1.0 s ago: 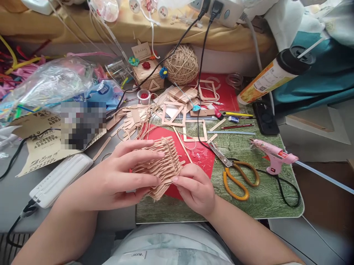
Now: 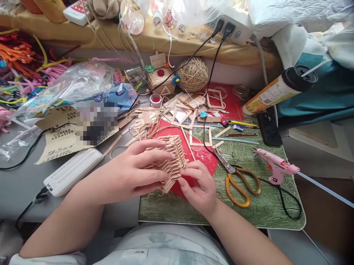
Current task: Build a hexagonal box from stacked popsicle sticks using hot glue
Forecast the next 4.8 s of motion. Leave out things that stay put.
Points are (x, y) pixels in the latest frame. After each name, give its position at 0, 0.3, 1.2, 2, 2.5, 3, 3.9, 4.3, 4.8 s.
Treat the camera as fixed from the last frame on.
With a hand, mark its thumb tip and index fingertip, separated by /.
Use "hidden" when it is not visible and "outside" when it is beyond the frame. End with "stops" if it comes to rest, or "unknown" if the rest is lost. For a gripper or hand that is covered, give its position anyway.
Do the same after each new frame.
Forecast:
pink hot glue gun: (278, 163) (278, 163) (278, 163) (278, 163) (278, 163) (278, 163) (290, 163) (298, 162) (258, 173)
left hand: (157, 181)/(166, 178) (154, 176)/(161, 173) (152, 174)/(159, 171) (152, 177)/(160, 175) (151, 175)/(158, 173) (151, 173)/(158, 170) (152, 172)/(159, 171) (151, 170)/(160, 171) (151, 174)/(159, 173)
right hand: (181, 178)/(181, 173) (181, 180)/(179, 169) (180, 181)/(177, 170) (179, 160)/(178, 164) (183, 152)/(183, 155) (185, 172)/(181, 170) unknown

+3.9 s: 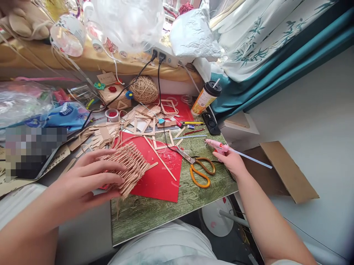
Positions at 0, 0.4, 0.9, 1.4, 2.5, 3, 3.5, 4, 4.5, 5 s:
pink hot glue gun: (220, 144) (222, 143) (198, 157) (172, 166) (171, 166) (169, 166) (168, 167) (172, 162) (168, 166) (170, 167)

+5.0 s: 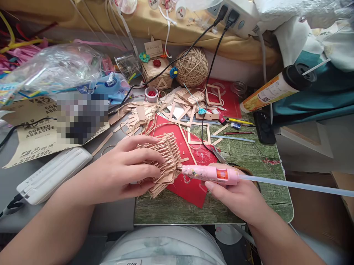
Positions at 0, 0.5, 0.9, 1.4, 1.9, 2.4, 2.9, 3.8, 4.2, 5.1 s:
pink hot glue gun: (213, 174) (215, 174) (217, 174) (213, 172) (214, 172) (214, 172) (222, 168) (214, 170) (214, 170) (211, 169)
right hand: (205, 182)/(200, 175) (203, 182)/(196, 178) (208, 180)/(200, 175) (203, 179)/(192, 170) (203, 178)/(191, 169) (201, 178)/(188, 170) (209, 177)/(200, 169) (202, 173)/(192, 172) (205, 173)/(198, 178) (199, 175)/(188, 169)

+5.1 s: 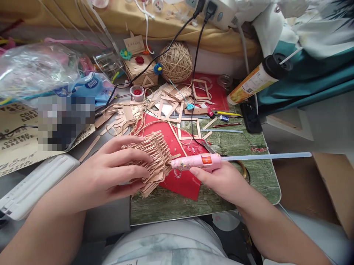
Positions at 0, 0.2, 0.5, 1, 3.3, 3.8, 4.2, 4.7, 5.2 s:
pink hot glue gun: (199, 162) (200, 163) (200, 162) (201, 165) (266, 134) (254, 148) (254, 149) (259, 151) (259, 151)
left hand: (140, 177)/(149, 175) (141, 178)/(149, 177) (141, 179)/(148, 178) (141, 179)/(149, 178) (140, 177)/(149, 176) (140, 178)/(149, 178) (140, 178)/(150, 179) (141, 182)/(151, 182) (140, 182)/(151, 183)
right hand: (189, 170)/(177, 165) (190, 171)/(177, 166) (192, 170)/(179, 165) (193, 170)/(181, 165) (247, 138)/(250, 129) (243, 150)/(245, 147) (251, 159)/(264, 157) (211, 180)/(211, 177) (173, 171)/(172, 166)

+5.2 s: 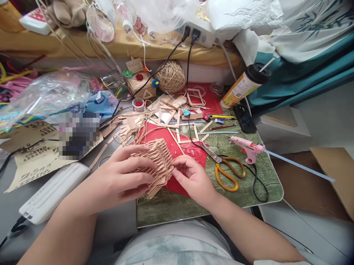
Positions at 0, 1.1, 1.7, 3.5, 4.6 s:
pink hot glue gun: (249, 148) (249, 148) (249, 148) (262, 155) (193, 159)
right hand: (173, 171)/(172, 166) (174, 170)/(175, 171) (177, 175)/(172, 173) (243, 164)/(240, 159) (173, 168)/(176, 164)

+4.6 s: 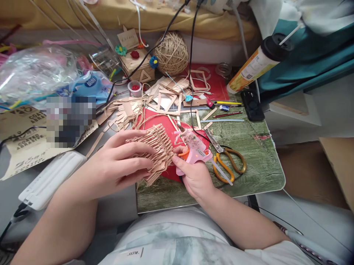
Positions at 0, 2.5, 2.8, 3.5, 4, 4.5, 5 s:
pink hot glue gun: (194, 147) (197, 154) (198, 153) (195, 153) (192, 149) (194, 147) (192, 150)
left hand: (144, 167)/(155, 166) (146, 176)/(151, 167) (146, 177)/(152, 168) (146, 176)/(151, 168) (147, 176)/(151, 168) (147, 178)/(152, 168) (147, 175)/(150, 168)
right hand: (173, 157)/(176, 153) (196, 166)/(181, 157) (198, 165)/(182, 156) (192, 165)/(184, 156) (189, 158)/(187, 159) (190, 158)/(188, 156) (189, 161)/(189, 162)

